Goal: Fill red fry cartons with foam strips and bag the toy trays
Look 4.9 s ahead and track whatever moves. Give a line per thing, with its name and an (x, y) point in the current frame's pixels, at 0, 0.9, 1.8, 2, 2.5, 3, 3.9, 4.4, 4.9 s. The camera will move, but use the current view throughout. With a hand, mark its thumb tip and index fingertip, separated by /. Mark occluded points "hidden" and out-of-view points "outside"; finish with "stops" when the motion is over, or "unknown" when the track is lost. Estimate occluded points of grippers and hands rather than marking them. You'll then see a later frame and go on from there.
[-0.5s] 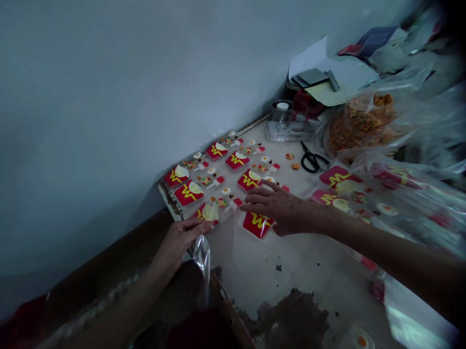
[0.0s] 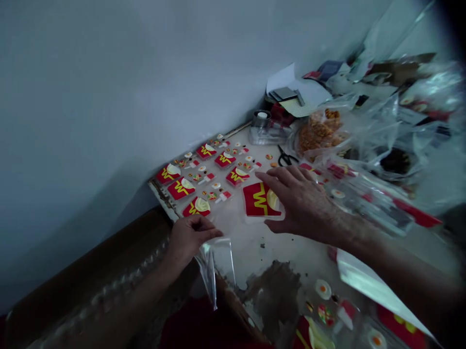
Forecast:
toy tray with red fry carton: (275, 199) (316, 232) (321, 292) (314, 286) (278, 245) (279, 248) (302, 248) (297, 224) (422, 194)
clear plastic sleeve bag: (214, 267) (249, 268) (248, 285) (249, 279) (273, 247) (277, 251) (303, 251) (302, 228) (427, 200)
left hand: (225, 231)/(211, 232) (268, 262)/(259, 246) (273, 269)/(264, 257) (271, 264)/(272, 257) (256, 226)/(260, 217) (256, 230)/(260, 225) (291, 245)/(291, 243) (314, 262)/(316, 260) (374, 224)/(383, 212)
right hand: (267, 215)/(255, 174) (300, 244)/(300, 205) (298, 320)/(292, 260) (289, 303)/(287, 255) (253, 242)/(277, 215) (277, 276)/(294, 259) (320, 264)/(304, 252) (317, 246)/(307, 254) outside

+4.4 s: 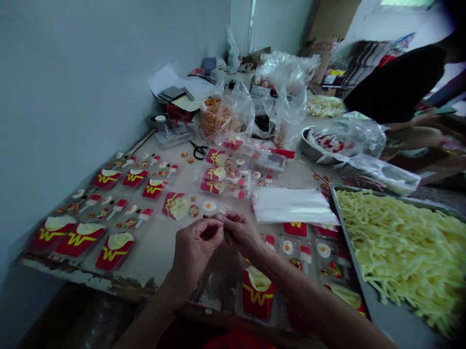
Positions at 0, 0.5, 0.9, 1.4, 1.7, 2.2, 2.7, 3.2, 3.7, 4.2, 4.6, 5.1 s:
toy tray with red fry carton: (192, 208) (258, 145) (270, 140) hidden hidden hidden hidden hidden hidden hidden hidden hidden
toy tray with red fry carton: (159, 182) (159, 182) (159, 182) (159, 182) (159, 182) (164, 185) (148, 173) (176, 181) (192, 190) (199, 219) (209, 243) (220, 241)
clear plastic sleeve bag: (197, 209) (261, 147) (273, 142) hidden hidden hidden hidden hidden hidden hidden hidden hidden
clear plastic sleeve bag: hidden hidden (295, 200) (233, 186) (116, 234) (120, 246) (120, 246) (125, 283) (134, 285) (136, 286) (146, 301) (146, 312)
left hand: (223, 229)/(225, 226) (256, 175)/(258, 165) (310, 188)/(306, 186) (253, 192)/(247, 185) (116, 211)/(123, 216) (114, 225)/(99, 234) (133, 235)/(115, 238) (139, 245)/(127, 242) (158, 247)/(149, 242) (160, 244)/(164, 227) (167, 265)/(173, 243) (174, 275)/(184, 253)
right hand: (218, 215)/(220, 225) (293, 159)/(293, 160) (390, 177)/(372, 176) (246, 172)/(245, 173) (162, 186)/(141, 176) (170, 193)/(149, 187) (147, 190)/(117, 161) (172, 196)/(150, 168) (191, 203)/(170, 179) (200, 235)/(180, 208) (208, 265)/(184, 236) (212, 267)/(197, 228)

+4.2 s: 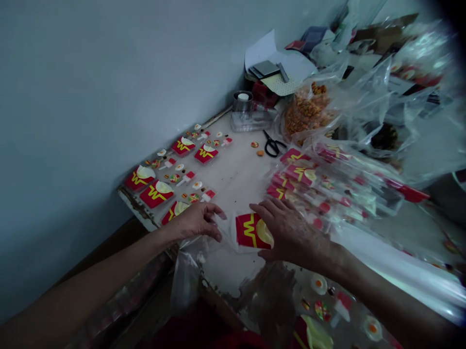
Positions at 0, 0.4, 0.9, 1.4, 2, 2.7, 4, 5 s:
toy tray with red fry carton: (267, 232) (273, 267) (291, 275) (282, 273) (270, 235) (280, 236) (386, 164) hidden
clear plastic sleeve bag: (192, 269) (199, 290) (201, 309) (240, 266) (267, 236) (278, 237) (389, 168) hidden
stack of clear plastic bags: (397, 274) (397, 274) (397, 274) (397, 274) (397, 274) (397, 274) (415, 281) hidden
left hand: (222, 240)/(224, 219) (227, 269)/(231, 243) (238, 292)/(245, 265) unknown
right hand: (262, 249)/(250, 210) (264, 289)/(249, 244) (272, 299)/(271, 248) (263, 287)/(266, 239) (268, 269)/(288, 232) (303, 259)/(291, 244) outside outside/(454, 260)

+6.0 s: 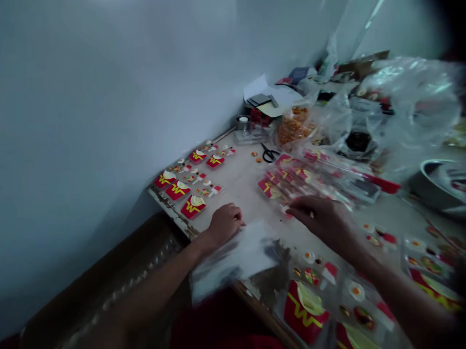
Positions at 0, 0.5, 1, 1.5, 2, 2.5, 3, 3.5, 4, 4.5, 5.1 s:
toy tray with red fry carton: (199, 200) (199, 200) (199, 199) (214, 193) (214, 184) (220, 201) (234, 217) (252, 218) (256, 217) (250, 211) (235, 212)
clear plastic sleeve bag: hidden (226, 243) (163, 244) (150, 241) (154, 248) (155, 245) (195, 220) (248, 220) (255, 219) (251, 212) (239, 213)
left hand: (242, 222)/(238, 221) (244, 222)/(239, 216) (180, 216)/(185, 222) (175, 213)/(168, 217) (185, 221)/(176, 222) (185, 216)/(188, 209) (213, 211)/(216, 210) (232, 213)/(235, 212) (239, 205)/(240, 205) (246, 215)/(250, 214) (266, 231)/(270, 234)
right hand: (292, 208)/(292, 209) (220, 188)/(216, 185) (206, 213)/(192, 196) (213, 208)/(203, 183) (212, 200)/(202, 170) (218, 217)/(207, 189) (230, 233)/(224, 202) (245, 239)/(256, 212) (254, 239)/(264, 216) (250, 230)/(267, 196) (263, 215)/(260, 227)

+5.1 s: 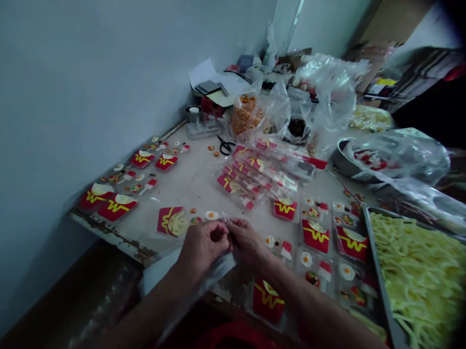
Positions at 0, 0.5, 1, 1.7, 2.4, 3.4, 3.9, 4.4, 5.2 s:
toy tray with red fry carton: (191, 222) (259, 157) hidden hidden hidden hidden hidden hidden hidden
toy tray with red fry carton: (171, 157) (171, 157) (171, 157) (176, 160) (188, 170) (203, 209) (215, 209) (218, 214) (216, 215)
clear plastic sleeve bag: (195, 223) (263, 159) hidden hidden hidden hidden hidden hidden hidden
clear plastic sleeve bag: hidden hidden (193, 260) (156, 235) (157, 254) (161, 251) (200, 216) (216, 216) (216, 217)
left hand: (226, 235)/(230, 237) (216, 235)/(208, 217) (202, 222)/(196, 221) (150, 214)/(148, 217) (164, 214)/(154, 218) (172, 218)/(172, 214) (195, 205)/(198, 196) (196, 206)/(198, 208) (201, 204)/(202, 205)
right hand: (221, 219)/(220, 232) (286, 166)/(294, 165) unknown

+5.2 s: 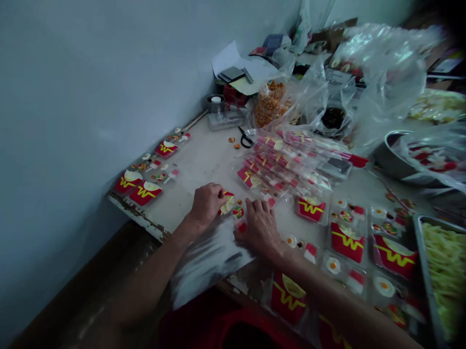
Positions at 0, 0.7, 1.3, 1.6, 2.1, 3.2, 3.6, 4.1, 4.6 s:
toy tray with red fry carton: (234, 208) (227, 208) (228, 204) (213, 196) (221, 148) (209, 146) stops
toy tray with red fry carton: (152, 188) (152, 188) (152, 188) (152, 188) (152, 188) (152, 188) (157, 189) (163, 191) (178, 174)
clear plastic sleeve bag: (234, 210) (227, 211) (228, 206) (216, 198) (221, 150) (211, 147) stops
clear plastic sleeve bag: hidden hidden hidden hidden hidden (191, 226) (133, 256) (111, 264) (110, 262)
left hand: (221, 196)/(221, 198) (227, 207)/(229, 206) (221, 201)/(223, 200) (231, 212)/(234, 211) (214, 212)/(211, 206) (197, 217)/(195, 211) (142, 231)/(147, 239) (112, 228)/(122, 231) (136, 223)/(130, 227)
right hand: (239, 229)/(245, 201) (233, 229)/(235, 201) (246, 208)/(246, 209) (234, 208)/(237, 216) (224, 151)/(223, 154) (159, 188)/(141, 185) (157, 204)/(133, 192) (162, 205)/(146, 196) (176, 189)/(154, 172)

